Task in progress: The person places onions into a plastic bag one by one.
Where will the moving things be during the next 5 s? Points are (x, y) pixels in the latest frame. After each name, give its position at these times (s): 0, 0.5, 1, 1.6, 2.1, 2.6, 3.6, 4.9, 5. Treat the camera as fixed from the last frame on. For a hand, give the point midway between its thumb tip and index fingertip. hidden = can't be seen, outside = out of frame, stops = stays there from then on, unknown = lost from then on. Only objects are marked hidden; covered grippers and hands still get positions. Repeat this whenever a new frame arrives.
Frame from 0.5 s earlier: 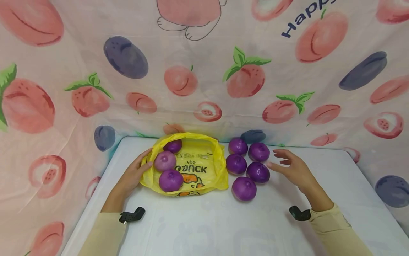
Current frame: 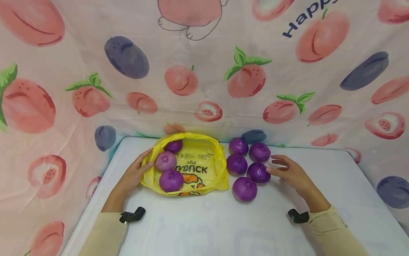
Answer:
purple onion: (258, 173) (258, 173) (258, 173) (258, 173) (258, 172) (253, 164) (215, 161) (194, 155) (193, 153)
right hand: (270, 162) (264, 166) (260, 170) (261, 170) (261, 168) (256, 160) (218, 156) (194, 149) (194, 149)

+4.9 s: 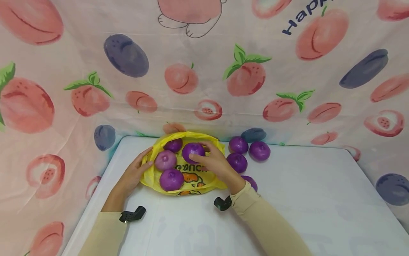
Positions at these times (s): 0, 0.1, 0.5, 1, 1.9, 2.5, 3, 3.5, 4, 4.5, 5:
right hand: (194, 148) (194, 147) (192, 145) (192, 145) (193, 144) (194, 144) (194, 143) (195, 144) (216, 139) (238, 136) (253, 138)

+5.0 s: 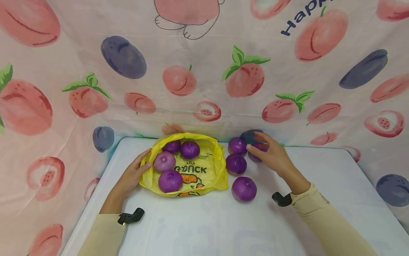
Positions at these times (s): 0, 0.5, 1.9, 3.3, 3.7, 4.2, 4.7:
right hand: (252, 140) (258, 143) (260, 150) (261, 149) (263, 148) (261, 148) (254, 148)

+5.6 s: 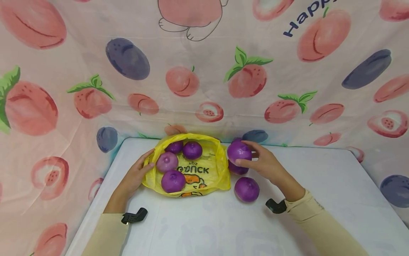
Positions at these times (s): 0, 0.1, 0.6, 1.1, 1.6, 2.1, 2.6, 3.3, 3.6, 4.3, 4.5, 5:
purple onion: (240, 153) (238, 153) (225, 152) (210, 153) (197, 156) (191, 159) (190, 163) stops
right hand: (240, 151) (238, 151) (224, 150) (209, 150) (196, 153) (191, 156) (190, 158) (189, 161) (190, 161) (192, 157) (195, 153) (208, 147)

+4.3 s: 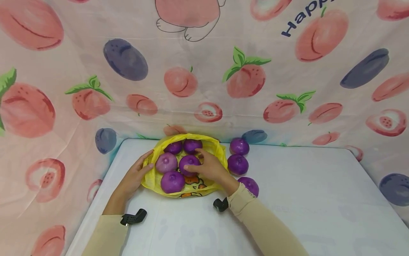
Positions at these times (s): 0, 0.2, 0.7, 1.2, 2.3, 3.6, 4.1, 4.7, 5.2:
large purple onion: (249, 187) (249, 187) (249, 187) (249, 187) (249, 187) (247, 191) (247, 193) (246, 192) (240, 190)
right hand: (191, 157) (194, 153) (207, 148) (219, 147) (243, 173) (245, 187) (244, 188) (243, 187) (238, 185)

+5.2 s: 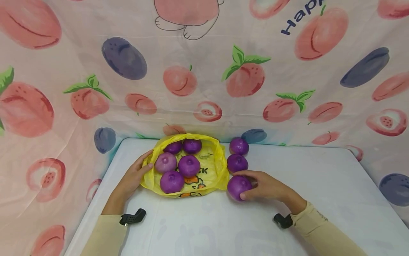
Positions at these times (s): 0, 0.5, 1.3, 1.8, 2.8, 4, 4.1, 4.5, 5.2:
large purple onion: (240, 188) (231, 182) (212, 174) (203, 173) (192, 173) (191, 176) stops
right hand: (238, 184) (229, 178) (210, 170) (200, 169) (189, 169) (188, 174) (188, 174) (189, 173) (195, 166)

